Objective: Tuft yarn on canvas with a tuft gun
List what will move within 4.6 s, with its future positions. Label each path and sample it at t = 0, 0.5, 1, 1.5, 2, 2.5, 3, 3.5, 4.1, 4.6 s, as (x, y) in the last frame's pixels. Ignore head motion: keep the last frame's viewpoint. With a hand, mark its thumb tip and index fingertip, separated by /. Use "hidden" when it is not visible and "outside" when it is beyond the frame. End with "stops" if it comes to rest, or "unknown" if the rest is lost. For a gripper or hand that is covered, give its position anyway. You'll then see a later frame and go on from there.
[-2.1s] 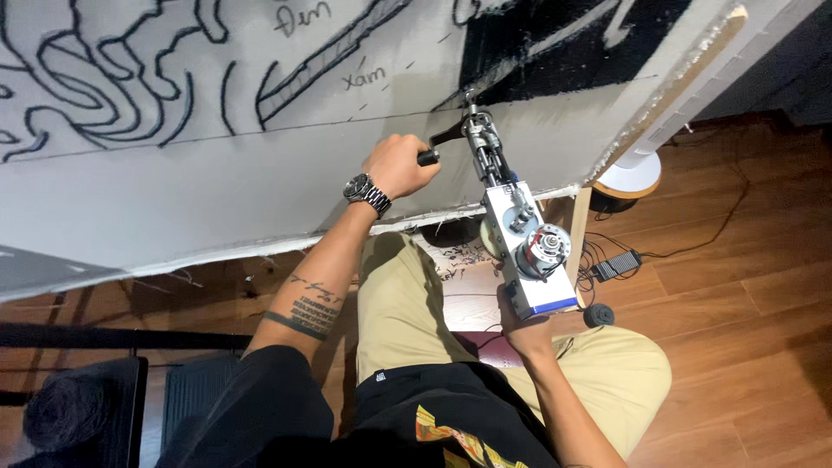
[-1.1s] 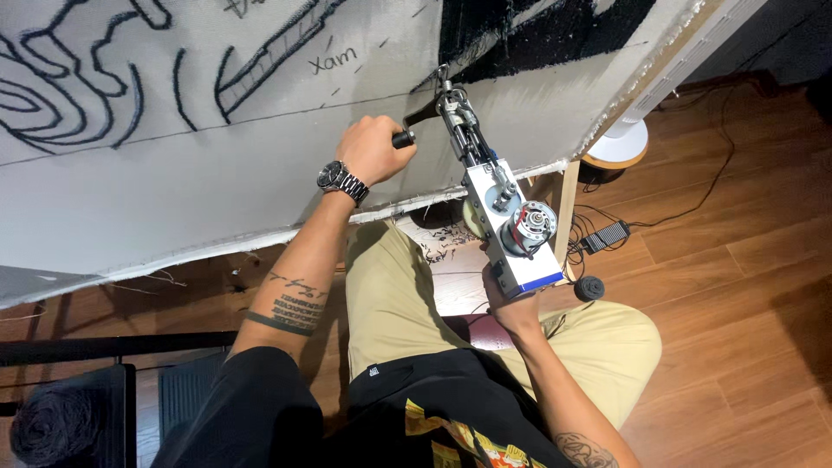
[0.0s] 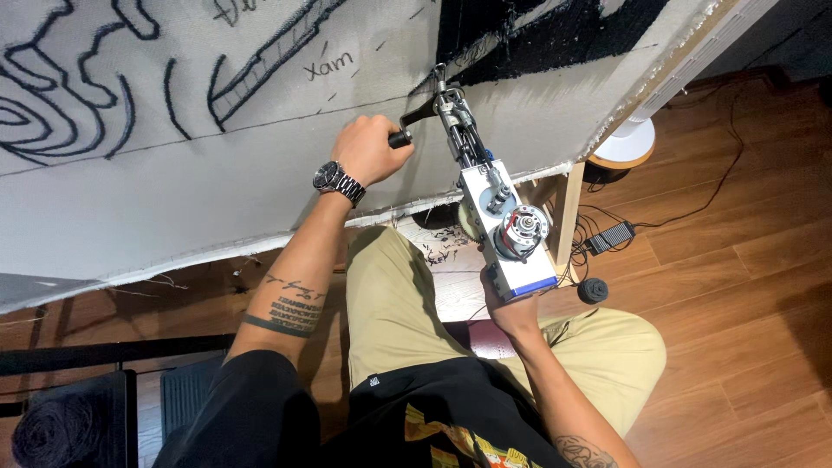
white and blue tufting gun: (495, 203) (495, 212) (494, 214) (494, 210) (494, 190) (500, 169) (515, 173) (492, 170) (488, 174) (518, 206)
left hand: (408, 147)/(388, 160) (408, 155)/(389, 165) (406, 156)/(390, 165) (406, 153)/(388, 165) (402, 139)/(385, 150) (399, 128)/(388, 120) (396, 122)/(388, 114) (392, 126)/(385, 113) (402, 121)/(383, 107) (411, 155)/(397, 142)
right hand: (484, 264)/(486, 269) (485, 267)/(484, 275) (483, 276)/(483, 283) (483, 270)/(482, 277) (484, 252)/(484, 255) (487, 241)/(489, 251) (483, 239)/(478, 215) (485, 237)/(487, 249) (492, 233)/(494, 223) (507, 277)/(508, 284)

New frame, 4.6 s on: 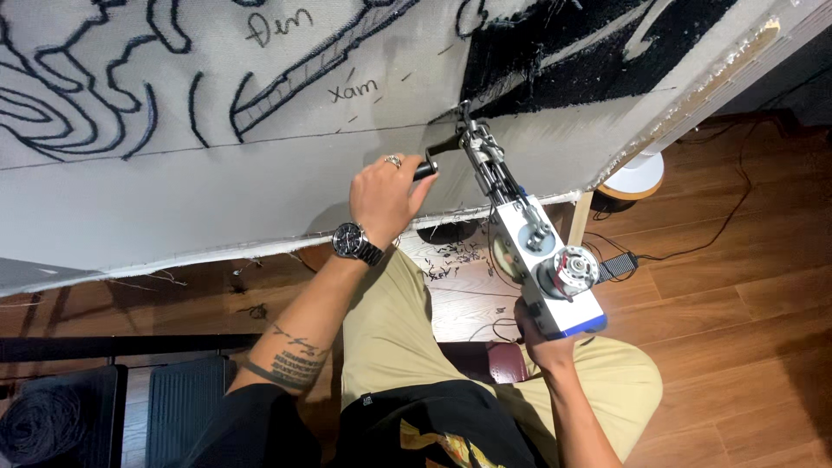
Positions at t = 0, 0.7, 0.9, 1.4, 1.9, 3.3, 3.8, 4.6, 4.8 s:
white and blue tufting gun: (534, 238) (524, 242) (524, 241) (515, 216) (497, 203) (508, 192) (506, 186) (512, 172) (517, 168)
left hand: (432, 179)/(418, 164) (427, 180)/(413, 163) (426, 178)/(413, 162) (423, 159)/(408, 143) (417, 143)/(404, 127) (421, 135)/(412, 118) (420, 126)/(409, 111) (419, 109)/(407, 94) (420, 106)/(406, 89)
right hand: (516, 307)/(517, 314) (514, 310)/(521, 306) (514, 314)/(522, 301) (494, 298)/(512, 278) (499, 267)/(514, 249) (492, 261)/(500, 259) (487, 265)/(494, 261) (491, 256)/(502, 246) (492, 256)/(505, 239)

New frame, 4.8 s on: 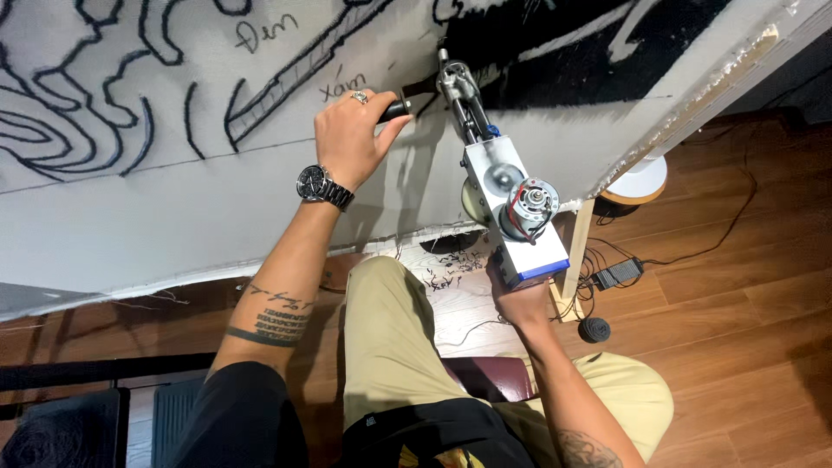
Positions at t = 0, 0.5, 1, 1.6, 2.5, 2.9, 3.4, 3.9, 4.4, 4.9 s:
white and blue tufting gun: (506, 178) (511, 167) (517, 151) (537, 208) (573, 257) (578, 260) (586, 261) (586, 258) (581, 256) (574, 257)
left hand: (406, 120)/(392, 105) (406, 102)/(391, 91) (408, 85)/(390, 72) (424, 150)/(408, 134) (528, 255)/(523, 215) (522, 243)/(511, 212) (536, 281)/(517, 242) (532, 255)/(545, 242) (540, 264)/(548, 260) (506, 238)/(521, 230)
right hand: (485, 267)/(498, 250) (492, 256)/(500, 239) (499, 238)/(507, 218) (511, 293)/(509, 302) (534, 338)/(540, 353) (554, 351)/(563, 349) (563, 357)/(568, 352) (561, 350)/(559, 328) (555, 345)/(559, 339) (550, 345)/(555, 348)

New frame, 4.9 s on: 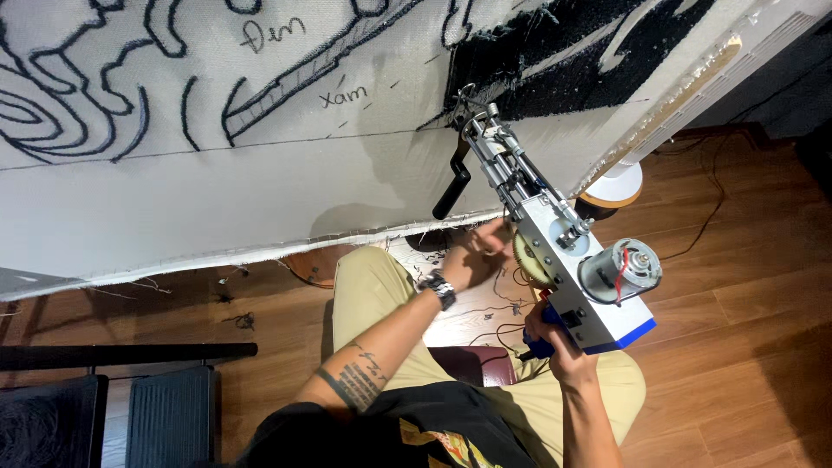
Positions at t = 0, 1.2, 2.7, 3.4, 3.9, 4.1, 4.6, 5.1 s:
white and blue tufting gun: (562, 238) (499, 244) (505, 193) (486, 191) (485, 181) (488, 175) (491, 166) (498, 155)
left hand: (496, 224)/(510, 217) (421, 185)/(411, 196) (402, 136)/(381, 126) (400, 134)/(379, 123) (399, 123)/(376, 117) (400, 120)/(377, 110) (399, 107)/(377, 98) (399, 95)/(376, 86)
right hand: (537, 321)/(542, 323) (483, 321)/(485, 312) (479, 259)/(476, 282) (470, 266)/(474, 263) (468, 261)/(474, 260) (470, 257)/(476, 254) (474, 251)/(482, 244) (476, 238)/(484, 231)

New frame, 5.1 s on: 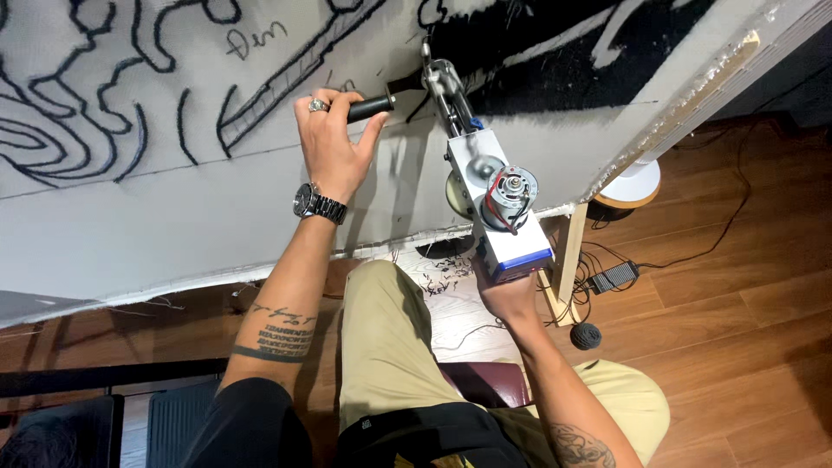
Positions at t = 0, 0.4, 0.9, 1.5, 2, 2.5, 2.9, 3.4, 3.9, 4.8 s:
white and blue tufting gun: (487, 170) (491, 160) (495, 151) (548, 209) (586, 242) (599, 256) (607, 264) (604, 266) (583, 258) (584, 256)
left hand: (383, 115)/(360, 107) (381, 102)/(360, 93) (379, 92)/(355, 82) (421, 171)/(402, 163) (435, 80)/(429, 79) (454, 105)/(459, 101) (468, 124)/(474, 120) (428, 80)/(411, 93) (428, 160)/(436, 173) (523, 264)/(529, 261)
right hand: (470, 255)/(478, 247) (477, 253)/(485, 233) (480, 246)/(485, 227) (520, 295)/(520, 298) (570, 335)/(575, 314) (577, 346)/(580, 322) (585, 357)/(584, 347) (582, 358)/(584, 336) (567, 352)/(568, 320) (563, 348)/(563, 324)

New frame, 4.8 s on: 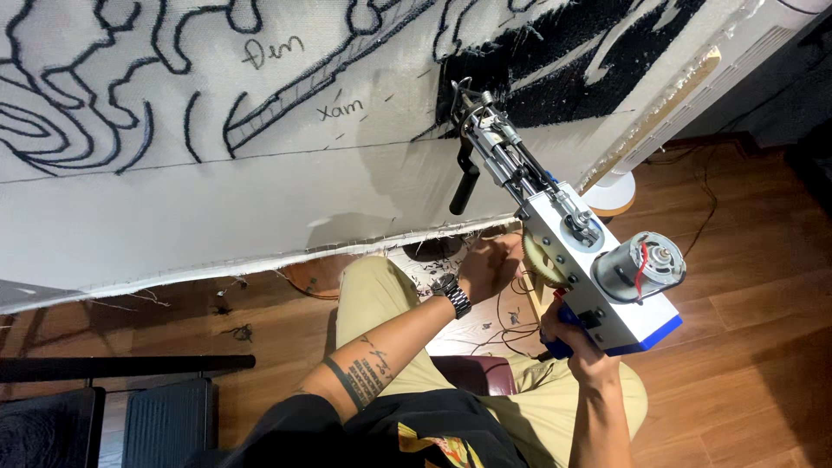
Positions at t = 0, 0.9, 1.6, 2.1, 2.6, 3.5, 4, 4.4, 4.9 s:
white and blue tufting gun: (575, 238) (570, 236) (557, 220) (553, 217) (546, 215) (476, 190) (484, 175) (503, 167) (510, 165)
left hand: (515, 252)/(520, 250) (517, 247)/(515, 244) (456, 194)/(449, 184) (451, 195)/(446, 184) (447, 196)/(444, 185) (394, 135)/(367, 128) (389, 119)/(360, 111) (391, 114)/(358, 103) (391, 106)/(359, 91)
right hand: (555, 323)/(555, 301) (552, 320)/(552, 325) (525, 308)/(528, 325) (524, 303)/(528, 321) (514, 297)/(521, 316) (482, 263)/(487, 269) (477, 245)/(480, 249) (482, 249)/(480, 269) (490, 246)/(491, 263)

